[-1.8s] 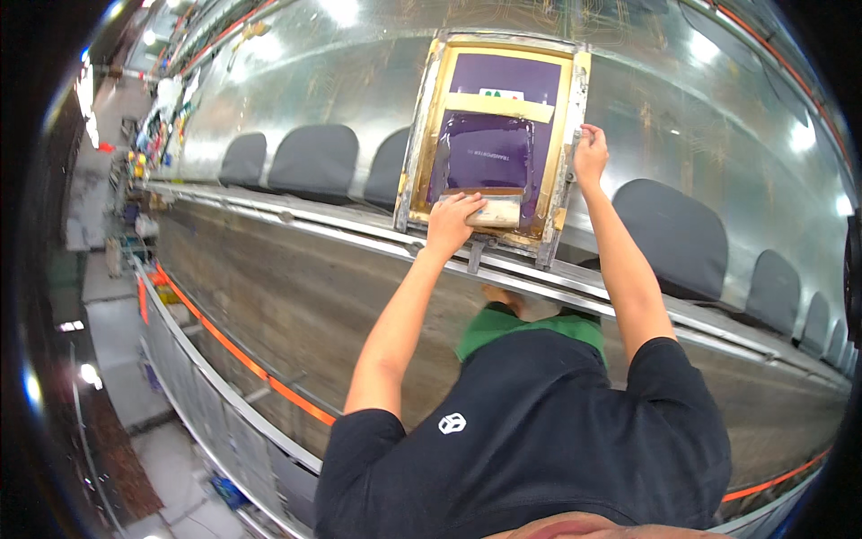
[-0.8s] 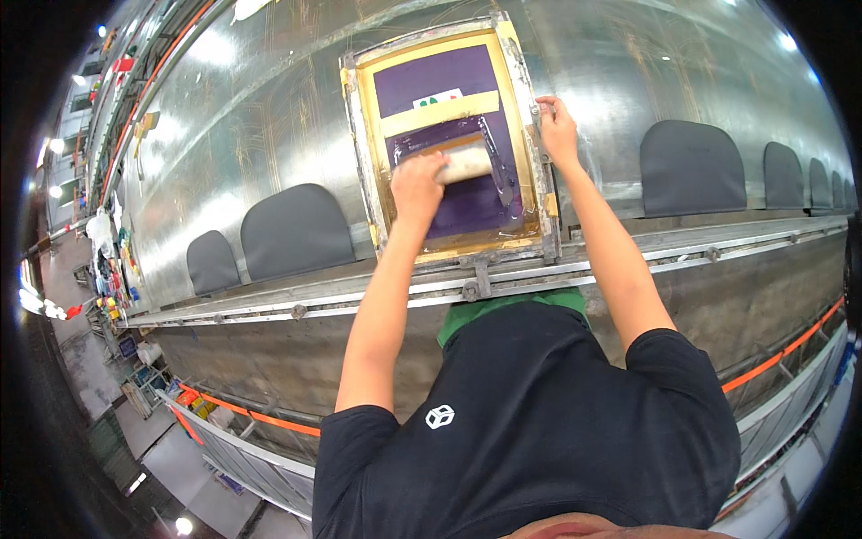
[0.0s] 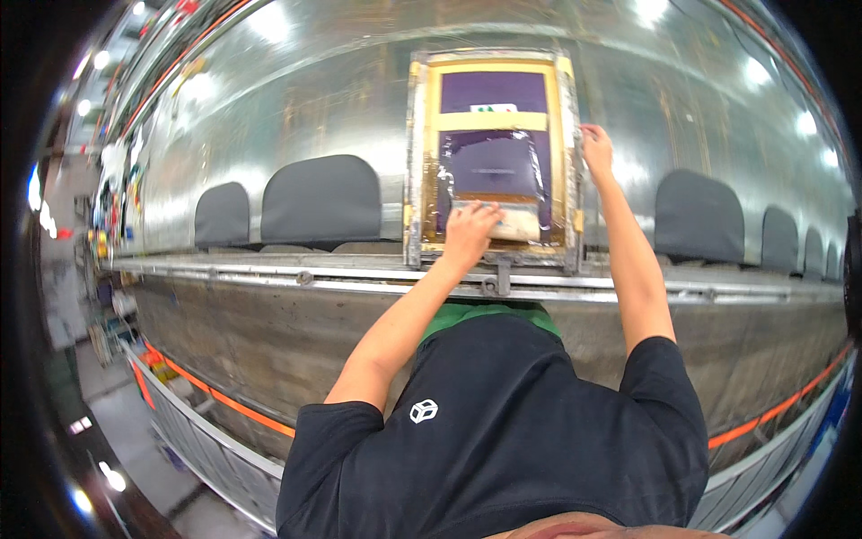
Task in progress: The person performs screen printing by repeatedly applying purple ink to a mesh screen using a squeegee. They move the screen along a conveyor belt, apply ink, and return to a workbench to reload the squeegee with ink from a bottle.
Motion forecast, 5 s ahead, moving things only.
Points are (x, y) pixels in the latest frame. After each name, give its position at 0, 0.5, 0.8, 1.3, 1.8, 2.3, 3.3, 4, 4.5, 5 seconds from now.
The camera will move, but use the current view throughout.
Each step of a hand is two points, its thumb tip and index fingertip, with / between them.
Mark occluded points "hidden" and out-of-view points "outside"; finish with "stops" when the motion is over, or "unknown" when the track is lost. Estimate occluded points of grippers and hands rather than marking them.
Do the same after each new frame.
purple mesh printing screen frame: (493, 151) (353, 156) (333, 158) (343, 171) (346, 169) (330, 164) (245, 189) (236, 194) (238, 193) (228, 192)
wooden squeegee: (498, 221) (365, 226) (328, 236) (327, 165) (330, 166) (328, 232) (234, 210) (233, 189) (228, 235) (209, 210)
left hand: (480, 231)/(498, 213) (356, 241)/(363, 220) (324, 253)/(328, 232) (316, 178)/(327, 166) (320, 180)/(330, 166) (321, 242)/(326, 225) (229, 218)/(234, 207) (225, 203)/(230, 188) (220, 247)/(220, 237) (212, 223)/(209, 222)
right hand: (582, 129)/(579, 125) (442, 125)/(444, 122) (402, 135)/(405, 133) (408, 137)/(411, 135) (412, 135)/(413, 133) (417, 120)/(417, 117) (279, 162)/(283, 159) (271, 164)/(275, 161) (274, 160)/(278, 157) (264, 162)/(268, 157)

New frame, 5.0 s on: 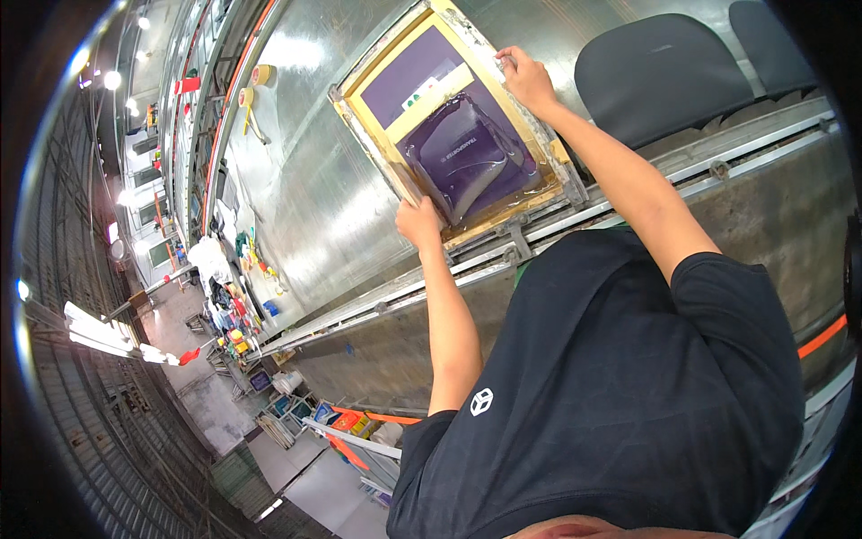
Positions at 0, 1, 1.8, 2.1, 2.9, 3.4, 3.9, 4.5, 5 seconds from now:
purple mesh printing screen frame: (448, 129) (446, 129) (331, 220) (280, 289) (305, 395) (296, 384) (295, 391) (285, 391) (281, 392)
wooden squeegee: (407, 182) (486, 202) (341, 273) (305, 328) (344, 413) (325, 399) (319, 400) (305, 401) (299, 401)
left hand: (424, 196)/(413, 201) (480, 225)/(481, 198) (328, 290)/(346, 267) (295, 341)/(307, 321) (343, 421)/(349, 415) (324, 406)/(331, 400) (317, 406)/(323, 401) (303, 406)/(309, 403) (297, 405)/(303, 402)
right hand: (505, 58)/(501, 56) (508, 60)/(502, 55) (378, 96)/(372, 67) (278, 222)/(279, 205) (279, 366)/(287, 363) (276, 359)/(283, 357) (276, 373)/(280, 373) (271, 377)/(275, 377) (268, 379)/(271, 379)

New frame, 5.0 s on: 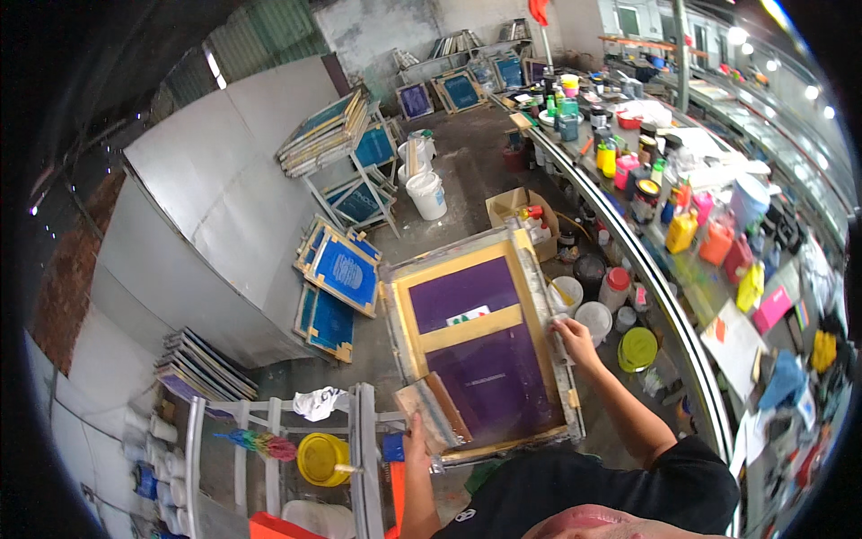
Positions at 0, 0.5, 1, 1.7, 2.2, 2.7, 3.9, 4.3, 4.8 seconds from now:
purple mesh printing screen frame: (478, 348) (431, 255) (430, 198) (427, 156) (440, 133) (432, 126) (501, 91) (528, 90) (552, 96)
wooden squeegee: (432, 415) (396, 312) (395, 238) (400, 186) (415, 156) (416, 150) (480, 98) (514, 90) (545, 92)
left hand: (417, 413)/(421, 414) (382, 308)/(391, 319) (387, 230)/(392, 246) (391, 180)/(396, 191) (405, 150)/(407, 161) (411, 144)/(416, 155) (477, 92)/(481, 99) (513, 85)/(516, 93) (545, 85)/(546, 94)
right hand: (555, 322)/(549, 331) (485, 231)/(483, 241) (471, 184)/(469, 190) (455, 141)/(455, 146) (461, 127)/(463, 130) (446, 112)/(448, 114) (511, 87)/(512, 89) (535, 90)/(534, 94) (556, 99)/(556, 103)

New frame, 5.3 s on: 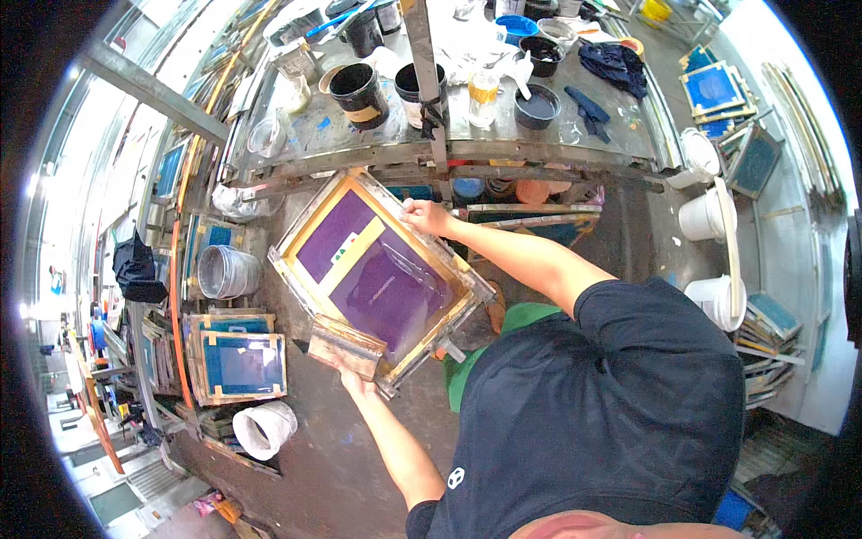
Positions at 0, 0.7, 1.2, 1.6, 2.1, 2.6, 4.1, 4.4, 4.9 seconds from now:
wooden squeegee: (346, 348) (346, 336) (347, 352) (343, 348) (345, 355) (356, 336) (347, 340) (348, 343) (383, 302)
clear plastic bottle with yellow label: (482, 96) (479, 94) (570, 86) (551, 80) (561, 83) (584, 119) (457, 264) (459, 265) (462, 269)
left hand: (331, 357)/(343, 342) (330, 345)/(343, 335) (335, 362)/(344, 359) (329, 365)/(335, 355) (335, 370)/(341, 358) (354, 348)/(355, 340) (363, 344)/(354, 345) (363, 345)/(355, 346) (391, 307)/(382, 308)
right hand: (400, 221)/(405, 220) (463, 94)/(492, 80) (581, 105)/(579, 75) (563, 92)/(549, 77) (573, 90)/(557, 70) (576, 129)/(577, 112) (453, 262)/(449, 258) (456, 261)/(452, 258) (471, 263)/(457, 254)

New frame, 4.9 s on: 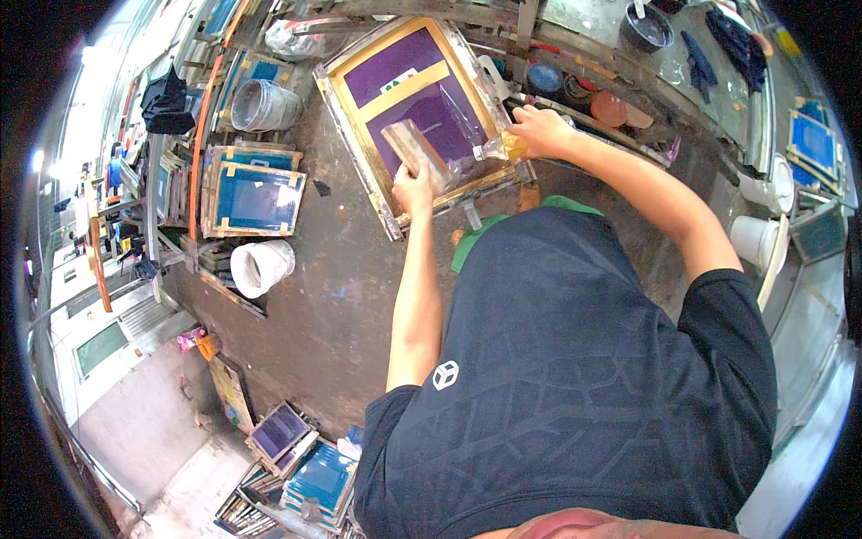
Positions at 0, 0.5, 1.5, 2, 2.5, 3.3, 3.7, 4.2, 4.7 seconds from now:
wooden squeegee: (416, 155) (394, 173) (370, 187) (387, 181) (450, 148) (417, 180) (462, 159) (454, 210) (373, 171)
clear plastic bottle with yellow label: (516, 141) (583, 122) (507, 136) (517, 137) (577, 113) (604, 126) (594, 122) (597, 131) (611, 128)
left hand: (423, 162)/(413, 161) (407, 178)/(400, 178) (382, 193)/(373, 191) (400, 184)/(390, 183) (454, 156)/(451, 153) (419, 207)/(410, 187) (457, 185)/(454, 158) (444, 227)/(449, 204) (388, 184)/(380, 179)
right hand: (525, 148)/(514, 132) (578, 137)/(585, 99) (494, 137)/(494, 132) (519, 141)/(514, 130) (572, 128)/(582, 92) (597, 139)/(609, 104) (588, 134)/(600, 98) (591, 142)/(602, 109) (605, 139)/(618, 109)

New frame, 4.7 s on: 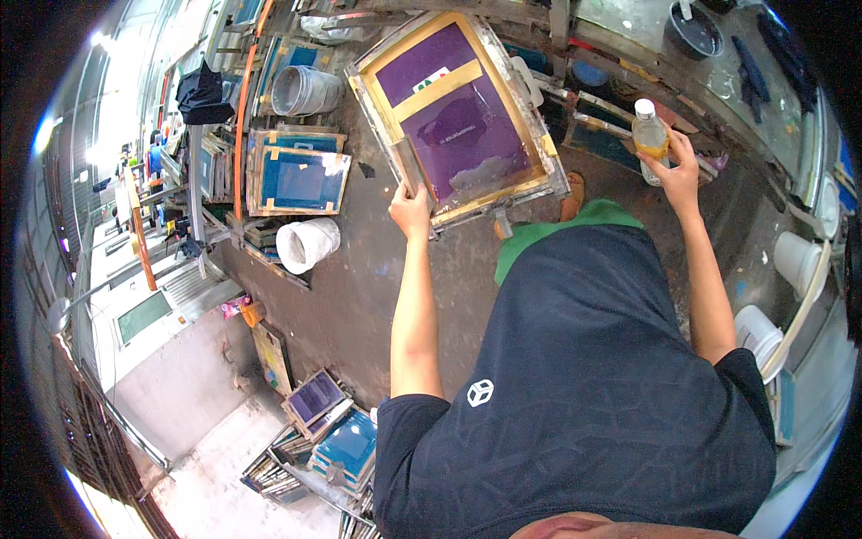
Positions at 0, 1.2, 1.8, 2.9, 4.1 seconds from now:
wooden squeegee: (408, 172) (485, 162) (473, 184) (429, 189) (409, 188)
clear plastic bottle with yellow label: (652, 143) (652, 154) (643, 147) (649, 165) (539, 152)
left hand: (422, 186)/(415, 180) (467, 172)/(482, 154) (454, 204)/(459, 182) (432, 212)/(424, 195) (418, 194)/(412, 191)
right hand: (645, 155)/(660, 122) (644, 164)/(660, 130) (638, 158)/(652, 125) (642, 176)/(657, 143) (522, 159)/(523, 152)

